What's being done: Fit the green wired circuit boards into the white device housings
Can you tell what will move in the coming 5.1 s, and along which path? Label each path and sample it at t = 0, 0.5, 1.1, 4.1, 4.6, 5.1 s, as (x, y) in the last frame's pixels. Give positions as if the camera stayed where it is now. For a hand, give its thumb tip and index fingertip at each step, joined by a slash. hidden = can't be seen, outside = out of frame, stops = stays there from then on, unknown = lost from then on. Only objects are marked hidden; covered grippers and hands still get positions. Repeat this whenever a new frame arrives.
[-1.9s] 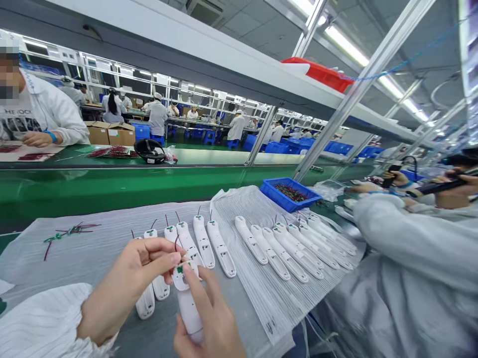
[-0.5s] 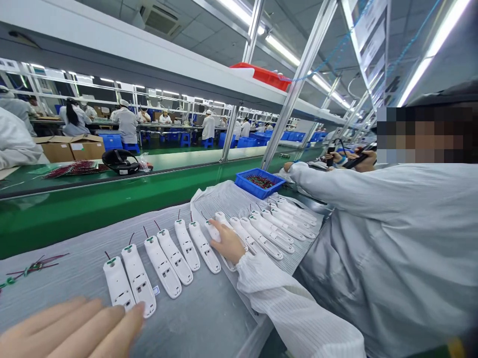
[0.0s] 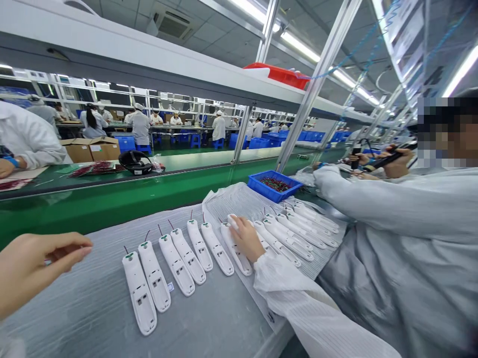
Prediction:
white device housing: (263, 244) (263, 244) (263, 244) (255, 236) (270, 227) (215, 286)
green wired circuit board: hidden hidden hidden hidden (158, 259) (161, 275)
right hand: (232, 226)/(230, 216) (227, 226)/(224, 217) (230, 237)/(226, 226) (254, 235)/(255, 231) (268, 229)/(269, 224) (204, 275)/(210, 255)

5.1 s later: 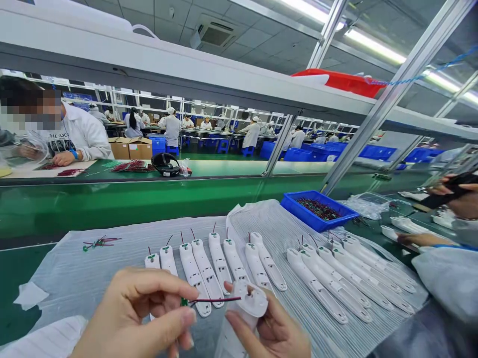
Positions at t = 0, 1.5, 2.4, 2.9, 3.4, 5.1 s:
white device housing: (239, 326) hidden hidden hidden (224, 351) (221, 305)
green wired circuit board: (185, 301) (214, 324) (213, 317) (209, 318) (214, 317) (212, 275)
left hand: (195, 309)/(198, 302) (196, 318)/(215, 323) (204, 309)/(207, 329) (215, 330)/(213, 300) (211, 328)/(216, 280) unknown

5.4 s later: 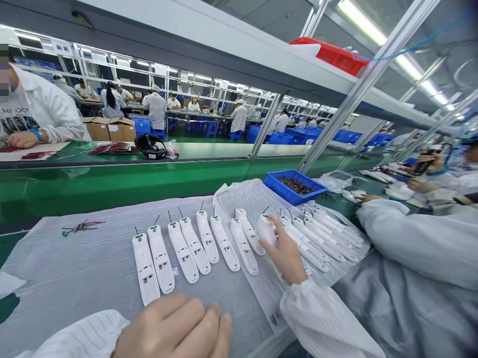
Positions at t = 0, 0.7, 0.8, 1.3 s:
right hand: (262, 238)/(266, 217) (259, 228)/(258, 218) (259, 228)/(259, 219) (249, 228)/(250, 230)

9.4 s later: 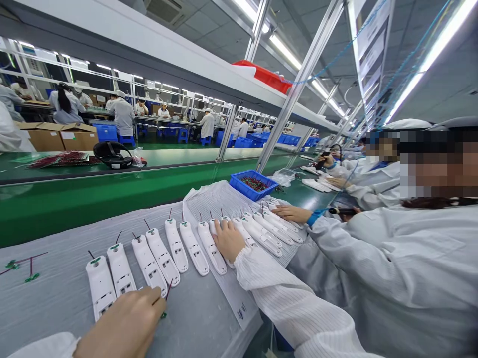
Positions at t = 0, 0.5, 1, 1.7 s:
white device housing: (261, 235) (261, 235) (248, 236) (250, 230)
green wired circuit board: (162, 313) hidden hidden (179, 310)
left hand: (141, 312)/(157, 328) (161, 317)/(163, 331) (170, 315)/(187, 322) (154, 315)/(168, 293)
right hand: (214, 234)/(216, 220) (234, 234)/(235, 229) (243, 232)/(245, 232) (251, 240)/(253, 231)

